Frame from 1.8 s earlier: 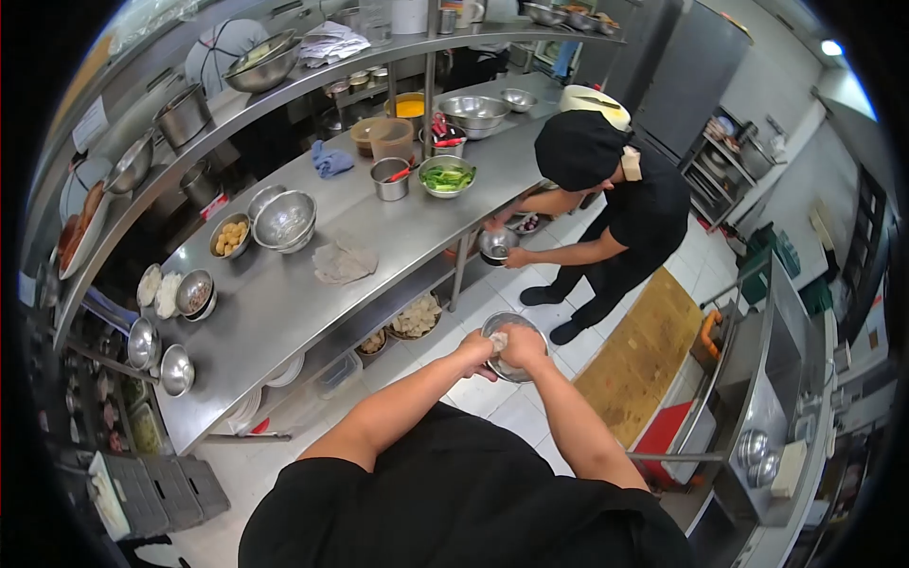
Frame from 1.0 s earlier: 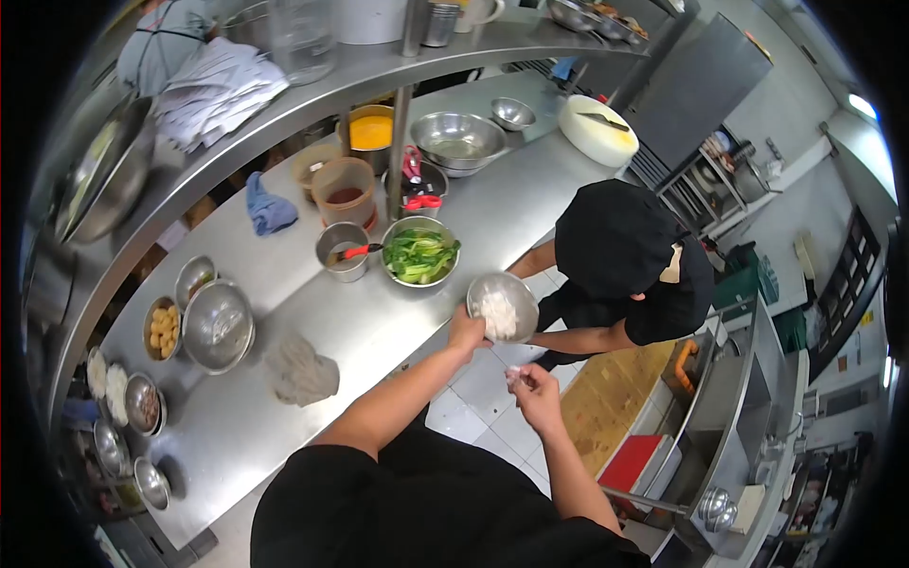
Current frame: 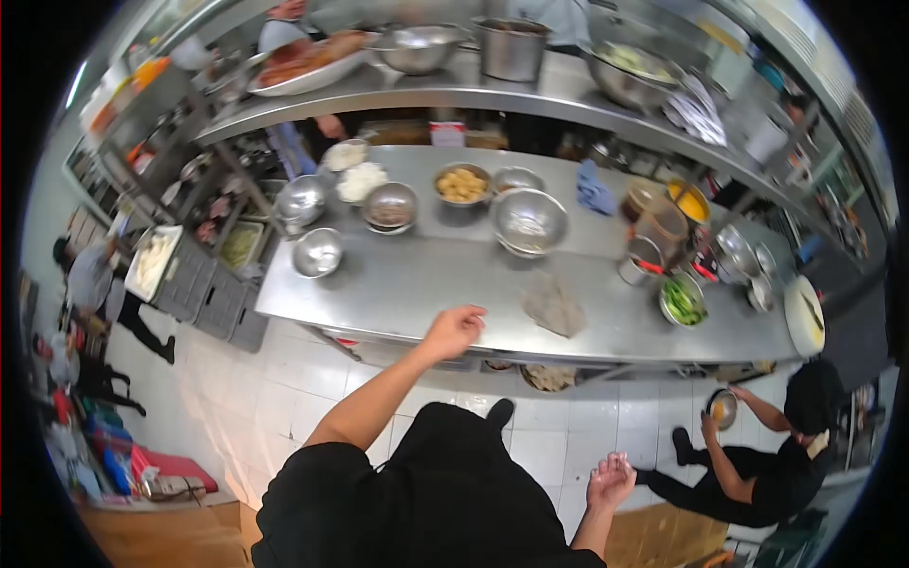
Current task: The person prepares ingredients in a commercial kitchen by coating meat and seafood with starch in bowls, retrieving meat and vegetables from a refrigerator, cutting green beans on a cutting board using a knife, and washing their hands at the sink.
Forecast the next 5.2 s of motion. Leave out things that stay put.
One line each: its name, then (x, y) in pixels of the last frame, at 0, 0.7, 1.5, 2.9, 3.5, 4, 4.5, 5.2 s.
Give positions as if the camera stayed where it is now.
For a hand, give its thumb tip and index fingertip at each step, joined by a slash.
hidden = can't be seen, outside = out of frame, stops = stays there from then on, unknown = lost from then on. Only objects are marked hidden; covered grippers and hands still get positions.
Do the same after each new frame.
small steel mixing bowl: (301, 199) (301, 199) (295, 184) (569, 477) (705, 564) (706, 515) (764, 506) (777, 501)
left hand: (477, 329)/(484, 314) (306, 220)/(301, 209) (264, 195)/(269, 194) (580, 484)/(572, 473) (712, 559)/(716, 557) (719, 526)/(721, 516) (772, 511)/(772, 506) (790, 506)/(789, 502)
right hand: (626, 464)/(621, 455) (515, 455)/(498, 439) (469, 439)/(454, 418) unknown

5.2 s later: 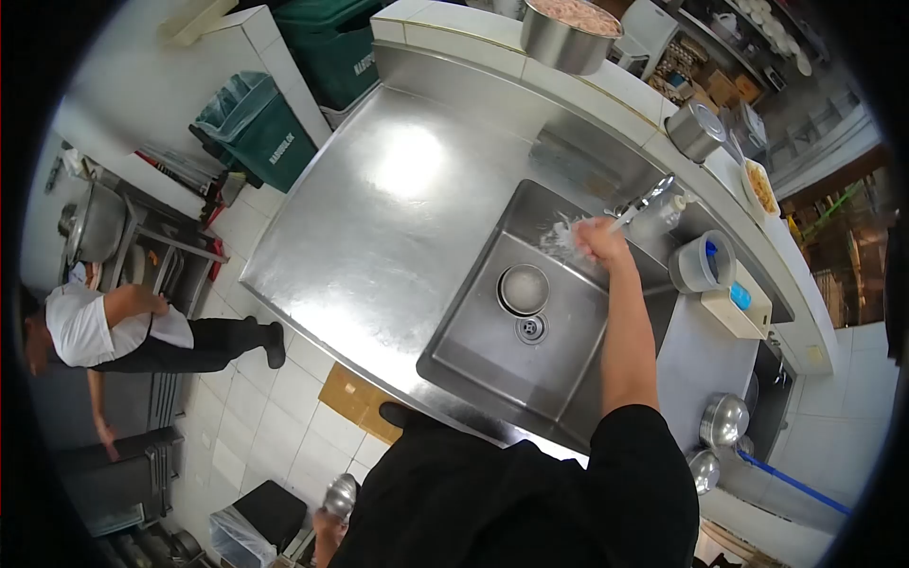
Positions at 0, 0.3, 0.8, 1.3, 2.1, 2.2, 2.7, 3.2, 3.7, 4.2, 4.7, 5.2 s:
small steel mixing bowl: (341, 498) (305, 445) (312, 507) (296, 532) (230, 548) (231, 547) (194, 558) (177, 555) outside outside outside (166, 562)
left hand: (334, 516)/(325, 504) (305, 474)/(292, 457) (319, 525)/(309, 522) (302, 543)/(300, 543) (234, 554)/(244, 565) (237, 555)/(248, 565) (200, 563)/(203, 564) (183, 563)/(187, 565) outside outside outside (168, 567)/(169, 566)
right hand: (578, 227)/(577, 231) (596, 211)/(600, 211) (600, 209)/(609, 206) (273, 385)/(278, 378) (171, 419)/(173, 415) (159, 424)/(159, 418) (128, 454)/(127, 448) (132, 482)/(133, 481) unknown

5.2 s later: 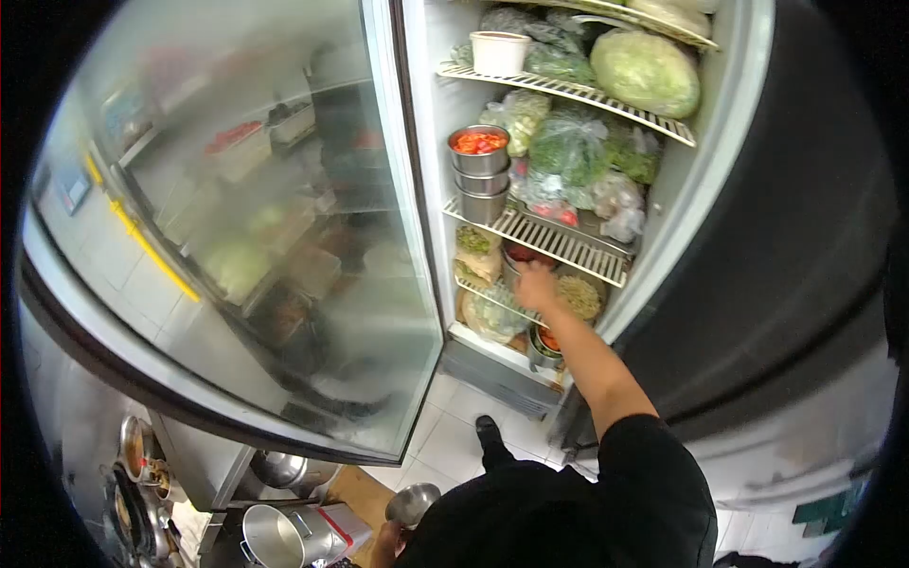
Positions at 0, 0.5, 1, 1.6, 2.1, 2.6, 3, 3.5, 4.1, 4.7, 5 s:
small steel mixing bowl: (413, 507) (464, 352) (501, 286) (501, 289) (506, 295) (506, 316) (507, 309) (519, 348) (529, 424) outside outside
portion of raw red meat slices: hidden hidden (508, 271) (500, 292) (506, 295) (504, 317) (502, 314) (513, 351) (524, 424) outside outside
left hand: (403, 520)/(411, 520) (444, 364)/(442, 374) (484, 290)/(482, 305) (482, 296)/(479, 301) (483, 303)/(483, 300) (486, 321)/(485, 314) (487, 318)/(488, 312) (497, 355)/(497, 345) (508, 423)/(508, 411) outside outside
right hand: (519, 282)/(521, 270) (527, 217)/(532, 214) (505, 271)/(504, 266) (539, 243)/(542, 239) (512, 275)/(507, 270) (515, 302)/(508, 293) (514, 296)/(508, 291) (534, 341)/(530, 332) (537, 355)/(537, 354) outside outside

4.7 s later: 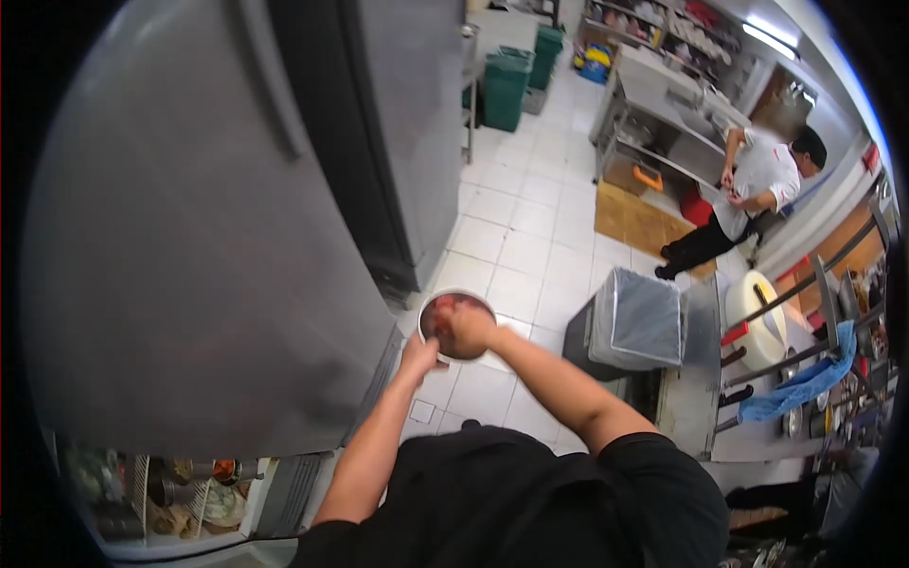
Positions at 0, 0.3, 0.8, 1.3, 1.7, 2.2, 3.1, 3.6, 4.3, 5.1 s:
small steel mixing bowl: (457, 325) (535, 241) (581, 163) (584, 157) (592, 153) (675, 161) (770, 208) (806, 242) (839, 280) (848, 325)
portion of raw red meat slices: (447, 315) (518, 243) (578, 163) (584, 158) (591, 153) (675, 160) (770, 208) (806, 241) (839, 280) (848, 325)
left hand: (436, 343)/(439, 335) (513, 247)/(516, 244) (564, 161)/(568, 160) (576, 157)/(575, 157) (587, 156)/(589, 157) (670, 155)/(669, 158) (765, 201)/(765, 205) (803, 234)/(803, 237) (836, 274)/(836, 277) (848, 318)/(846, 321)
right hand: (448, 333)/(446, 313) (523, 256)/(518, 247) (632, 180)/(630, 176) (621, 318)/(620, 328) (690, 251)/(692, 260) (737, 218)/(740, 222) (800, 252)/(800, 254) (765, 267)/(763, 268) (845, 283)/(844, 286) (850, 319)/(850, 323)

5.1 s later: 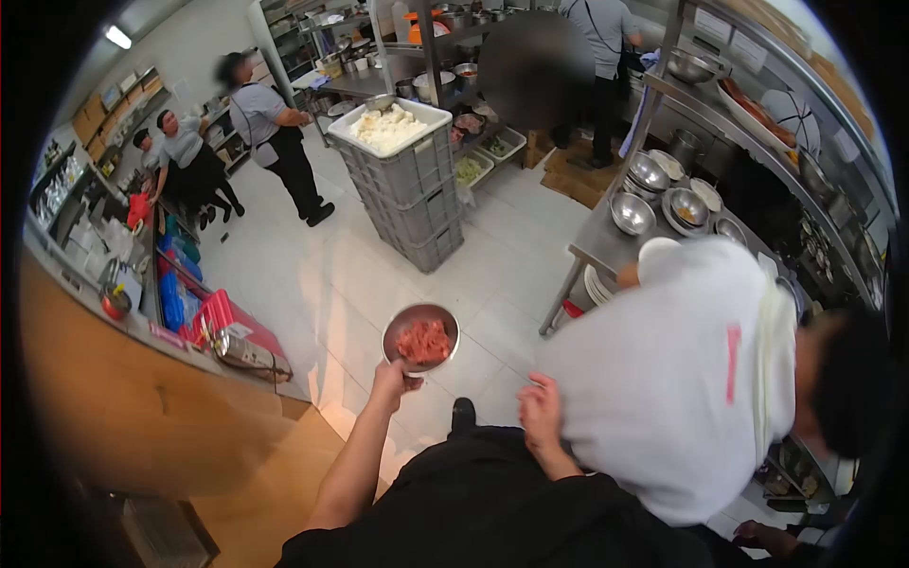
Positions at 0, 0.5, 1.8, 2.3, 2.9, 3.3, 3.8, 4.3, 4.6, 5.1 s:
small steel mixing bowl: (422, 338) (408, 267) (466, 91) (472, 88) (486, 90) (477, 87) (465, 90) (481, 91) stops
portion of raw red meat slices: (423, 342) (408, 269) (466, 92) (473, 91) (483, 89) (472, 90) (465, 92) (481, 95) stops
left hand: (406, 365)/(410, 358) (394, 282)/(396, 281) (460, 93)/(458, 98) (464, 92)/(464, 94) (476, 91)/(475, 96) (470, 89)/(472, 93) (458, 92)/(458, 95) (471, 92)/(472, 95) stops
right hand: (524, 390)/(530, 374) (512, 220)/(514, 215) (433, 99)/(431, 99) (460, 73)/(464, 79) (479, 87)/(481, 86) (473, 86)/(472, 87) (437, 84)/(436, 84) (479, 100)/(475, 97) (480, 91)/(477, 89) (481, 88)/(478, 86)

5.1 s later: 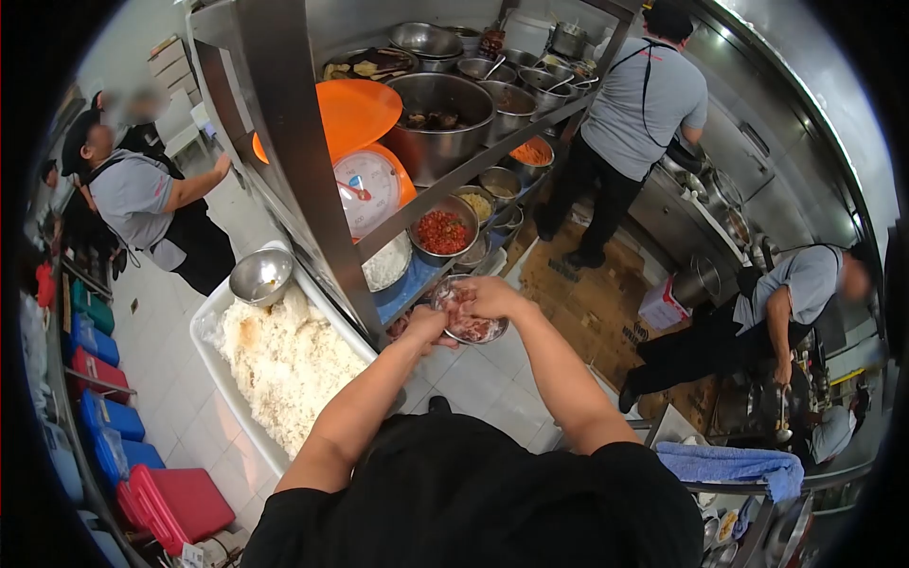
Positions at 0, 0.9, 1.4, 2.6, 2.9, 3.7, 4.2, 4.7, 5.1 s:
small steel mixing bowl: (470, 310) (405, 355) (199, 122) (223, 113) (259, 342) (504, 546) outside outside outside
portion of raw red meat slices: (466, 315) (407, 358) (201, 129) (230, 118) (259, 347) (500, 537) outside outside hidden
left hand: (449, 319)/(452, 315) (369, 366)/(377, 360) (154, 173)/(171, 177) (199, 151)/(216, 146) (224, 362)/(234, 339) (501, 534)/(491, 534) outside outside outside
right hand: (464, 317)/(458, 293) (367, 277)/(368, 269) (369, 259)/(365, 258) (365, 281)/(363, 279) (387, 240)/(387, 236) (495, 538)/(509, 530) outside outside outside

